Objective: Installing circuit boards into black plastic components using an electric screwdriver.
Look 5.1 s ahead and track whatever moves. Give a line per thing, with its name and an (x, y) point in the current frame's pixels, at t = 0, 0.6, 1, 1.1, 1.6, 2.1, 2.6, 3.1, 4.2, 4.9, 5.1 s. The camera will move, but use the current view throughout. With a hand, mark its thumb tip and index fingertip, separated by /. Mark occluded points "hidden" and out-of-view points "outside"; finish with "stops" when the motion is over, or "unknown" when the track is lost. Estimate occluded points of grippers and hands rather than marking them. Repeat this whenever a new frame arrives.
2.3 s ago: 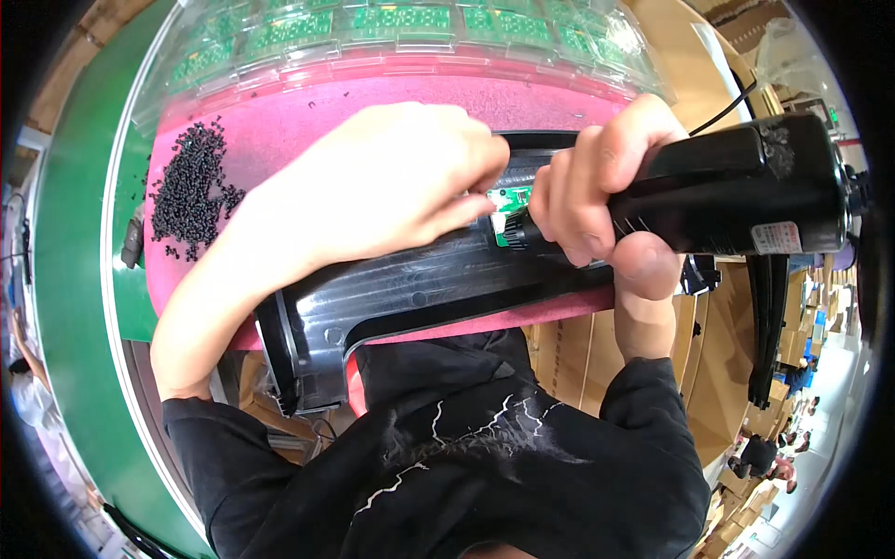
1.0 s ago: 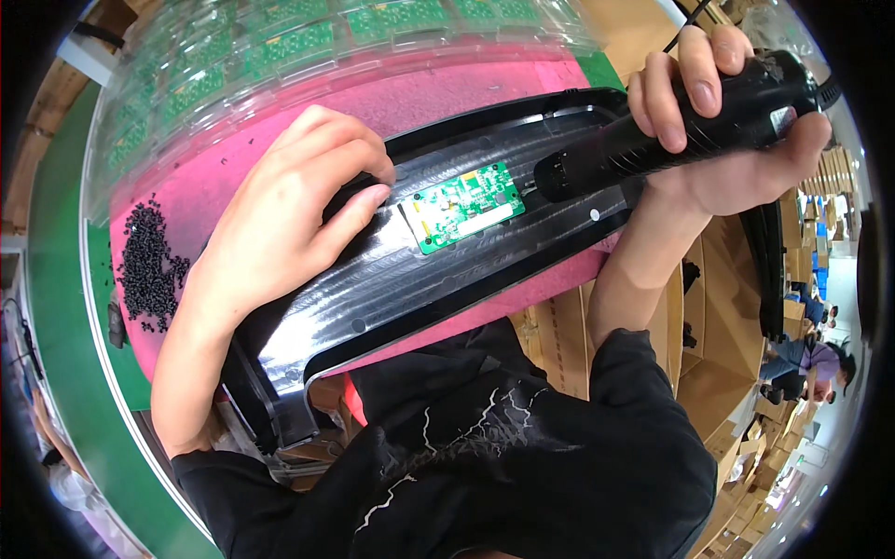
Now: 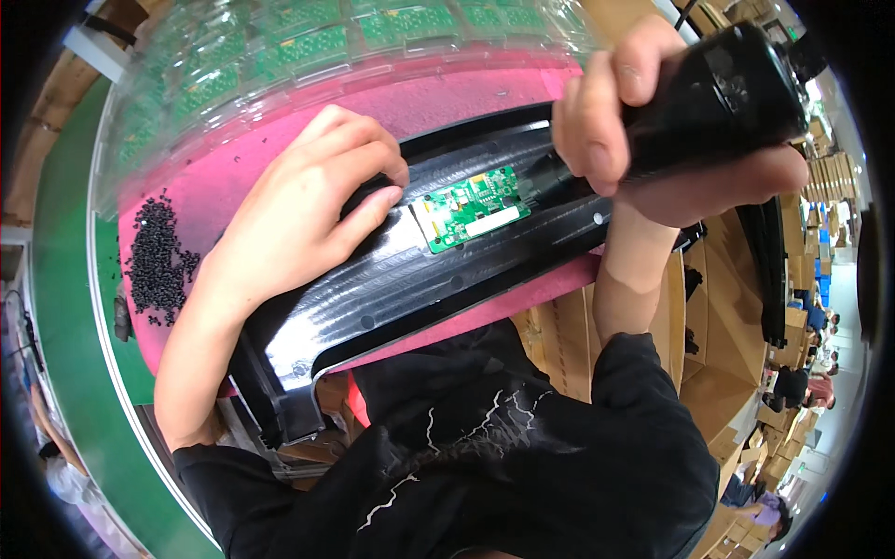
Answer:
black electric screwdriver: (678, 119) (577, 60) (554, 76) stops
black plastic housing with circuit board: (461, 245) (448, 248) (426, 245) (421, 216) (47, 426) (98, 436) (97, 453) stops
black plastic housing: (766, 266) (766, 266) (766, 266) (766, 266) (766, 266) (766, 266) (767, 242) (767, 232) (441, 227) (428, 278) (420, 274)
left hand: (384, 194)/(393, 174) (281, 238)/(261, 226) (215, 317)/(189, 328) (180, 342)/(152, 366) (112, 479)/(93, 464) (117, 449)/(117, 456) (164, 369)/(154, 350) (397, 308)/(410, 295) (475, 375)/(497, 372) (474, 361)/(488, 309) (475, 349)/(488, 303)
right hand: (802, 201)/(631, 88) (641, 28)/(636, 20) unknown

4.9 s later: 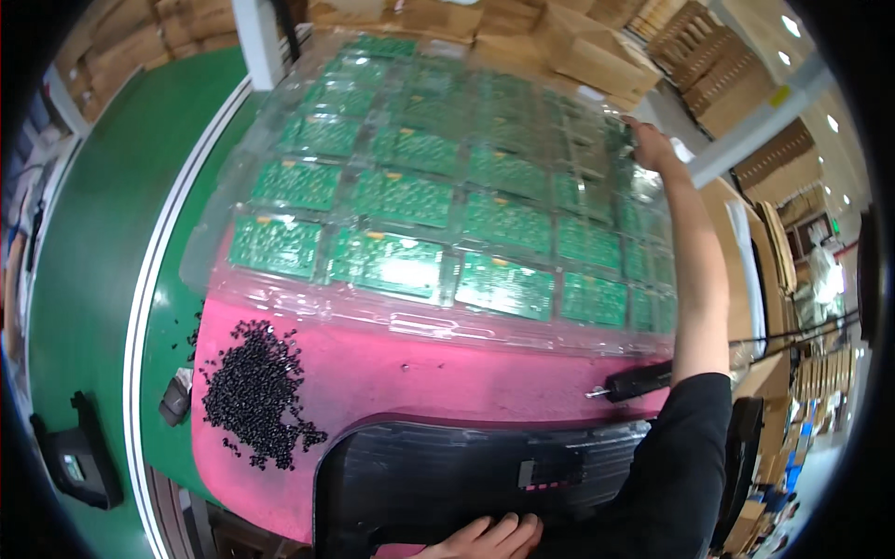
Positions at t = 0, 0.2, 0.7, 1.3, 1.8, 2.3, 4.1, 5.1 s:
black electric screwdriver: (643, 380) (643, 380) (643, 380) (643, 380) (643, 380) (643, 380) (646, 277) (686, 533)
black plastic housing: (489, 482) (486, 479) (493, 471) (520, 487) stops
green circuit board: (624, 129) (627, 123) (657, 498) outside (558, 489) (552, 482) (553, 492) (553, 492)
left hand: (509, 552)/(534, 523) (514, 546)/(536, 520) (530, 538)/(535, 511) outside/(559, 541) (498, 498)/(510, 463) (490, 496)/(501, 459) (268, 407)/(267, 394) (547, 517)/(554, 510)
right hand: (641, 150)/(628, 117) (644, 135)/(636, 118) (647, 466)/(646, 444) (563, 556)/(591, 541) (565, 494)/(587, 453) (562, 489)/(581, 447) (671, 297)/(667, 274) unknown

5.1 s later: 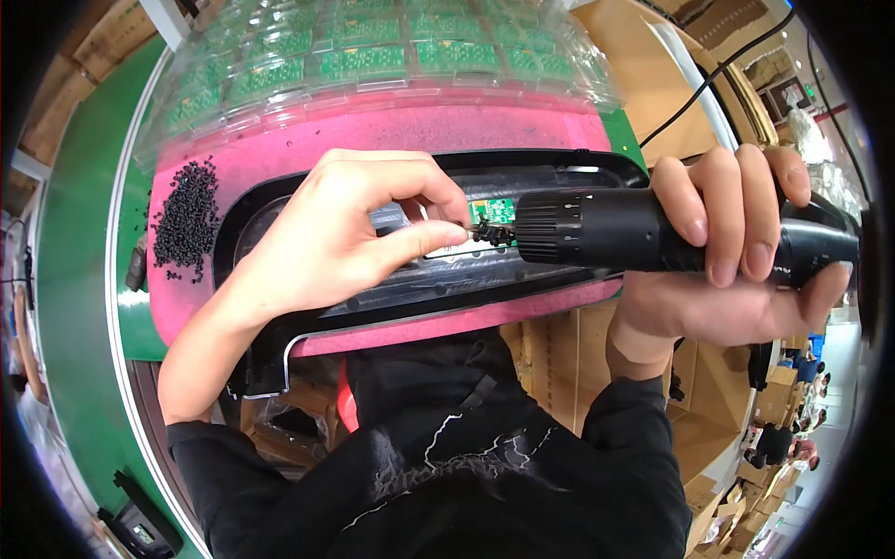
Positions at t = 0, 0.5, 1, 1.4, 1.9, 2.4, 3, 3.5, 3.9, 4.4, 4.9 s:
black electric screwdriver: (671, 233) (651, 231) (665, 170) (642, 131) (617, 120) (640, 204) (629, 208) (614, 194) (602, 130) (598, 155) (574, 117)
left hand: (445, 231)/(447, 215) (443, 251)/(448, 217) (416, 193)/(414, 187) (424, 238)/(426, 228) (411, 241)/(417, 228) (424, 242)/(422, 226) (430, 235)/(437, 215) (425, 223)/(424, 207) (404, 213)/(405, 192) (407, 219)/(406, 203) (401, 217)/(397, 201)
right hand: (840, 283)/(800, 180) (809, 308)/(746, 173) (770, 159)/(669, 105) (694, 146)/(625, 119) (665, 123)/(612, 108) (802, 223)/(735, 150) (803, 260)/(734, 145) (800, 273)/(730, 139) (692, 99)/(541, 82) (768, 191)/(585, 80) (602, 54)/(486, 80)

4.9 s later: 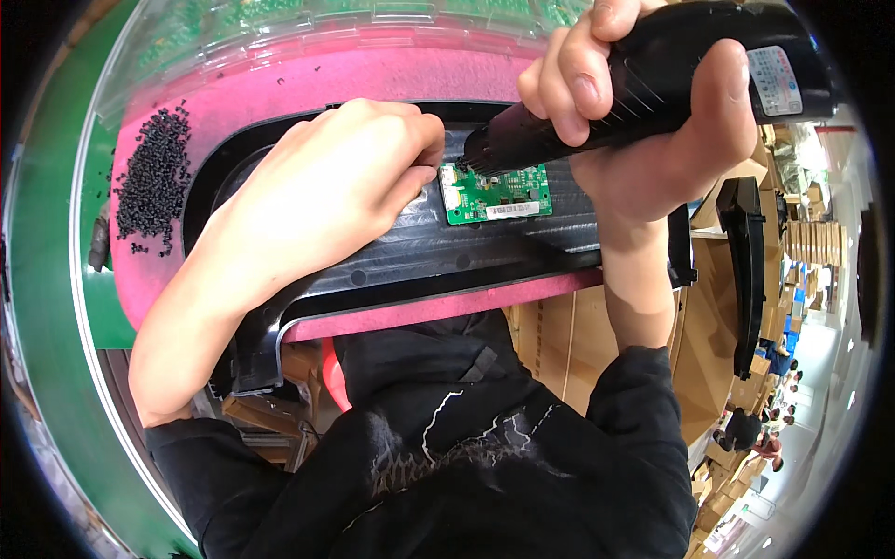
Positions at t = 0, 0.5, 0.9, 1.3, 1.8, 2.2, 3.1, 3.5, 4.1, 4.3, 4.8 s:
black electric screwdriver: (643, 91) (564, 83) (716, 128) (698, 118) (646, 98) (689, 106) (695, 214) (696, 224) (685, 183) (657, 166) (652, 135)
left hand: (423, 173)/(417, 153) (418, 161)/(419, 134) (422, 184)/(424, 164) (418, 187)/(421, 169) (410, 184)/(414, 168) (417, 185)/(421, 168) (459, 190)/(475, 169) (455, 178)/(468, 162) (426, 167)/(456, 148) (426, 167)/(452, 145) (434, 166)/(454, 146)
right hand: (750, 56)/(582, 26) outside/(506, 26) (798, 125)/(710, 67) (756, 99)/(674, 60) (665, 6)/(634, 22) (733, 87)/(645, 48) (856, 343)/(826, 193) (841, 311)/(760, 149) (809, 312)/(627, 126) (812, 299)/(625, 116) (759, 195)/(537, 82)

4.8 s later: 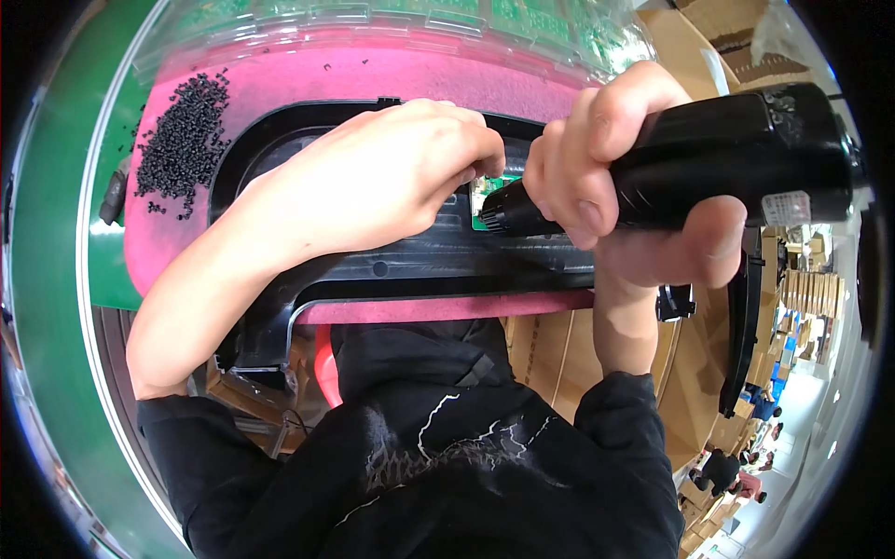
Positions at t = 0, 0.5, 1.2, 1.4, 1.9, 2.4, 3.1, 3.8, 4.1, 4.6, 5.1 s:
black electric screwdriver: (678, 168) (702, 227) (736, 277) (756, 297) (749, 294) (745, 226) (730, 189) (695, 152) (625, 99) (590, 99) (590, 99)
black plastic housing: (454, 235) (454, 235) (454, 235) (454, 235) (454, 235) (454, 235) (454, 235) (463, 243) (467, 241) (107, 260) (53, 423)
green circuit board: (489, 196) (489, 196) (489, 196) (489, 196) (489, 196) (489, 196) (489, 196) (509, 226) (518, 221) (137, 158) (47, 407)
left hand: (467, 172)/(487, 157) (481, 232)/(487, 195) (491, 231)/(485, 208) (486, 199)/(484, 182) (495, 222)/(507, 195) (476, 196)/(489, 167) (455, 97)/(490, 70) (268, 337)/(244, 367) (281, 372)/(315, 317) (139, 489)/(119, 417) (71, 424)/(66, 387)
right hand: (756, 218)/(585, 110) (813, 274)/(724, 176) (812, 366)/(778, 253) (814, 402)/(802, 281) (816, 395)/(807, 277) (788, 240)/(716, 169) (753, 190)/(672, 143) (719, 116)/(682, 119) (694, 115)/(677, 111) (798, 243)/(781, 270) (728, 277)/(748, 260)

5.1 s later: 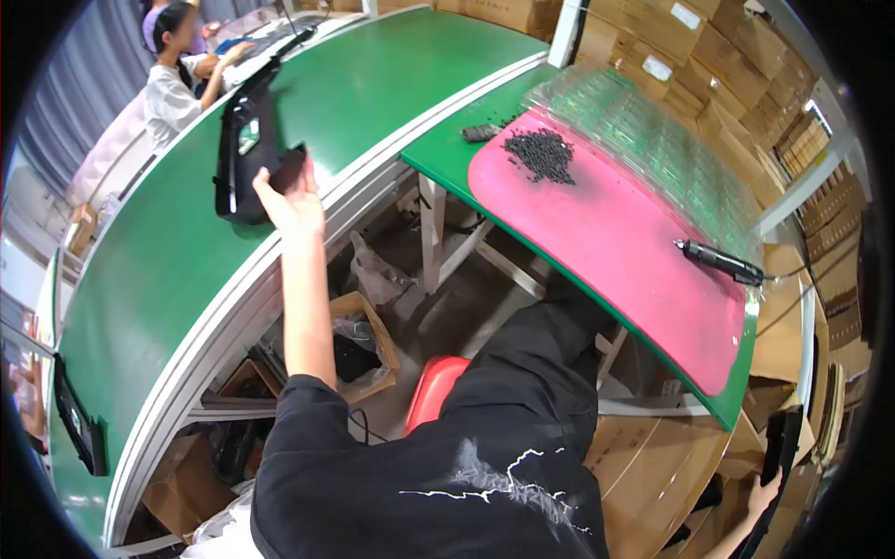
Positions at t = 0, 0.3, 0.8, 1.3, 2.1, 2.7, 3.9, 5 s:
black plastic housing: (773, 475) (761, 500) (686, 344) (651, 309) (643, 310) stops
green circuit board: hidden hidden hidden (627, 69) (632, 67) (731, 207) (687, 301) (689, 291)
left hand: (261, 165)/(285, 154) (353, 141)/(381, 136) (663, 215)/(666, 207) (642, 248)/(645, 235) (641, 250)/(639, 240) (688, 228)/(703, 229) (646, 305)/(666, 281) (686, 262)/(684, 256)
right hand: (760, 478)/(782, 463) (779, 470)/(791, 464) (685, 365)/(679, 323) (652, 132)/(653, 125) (634, 80)/(633, 74) (714, 218)/(708, 213) (682, 341)/(698, 308) (744, 292)/(757, 275)

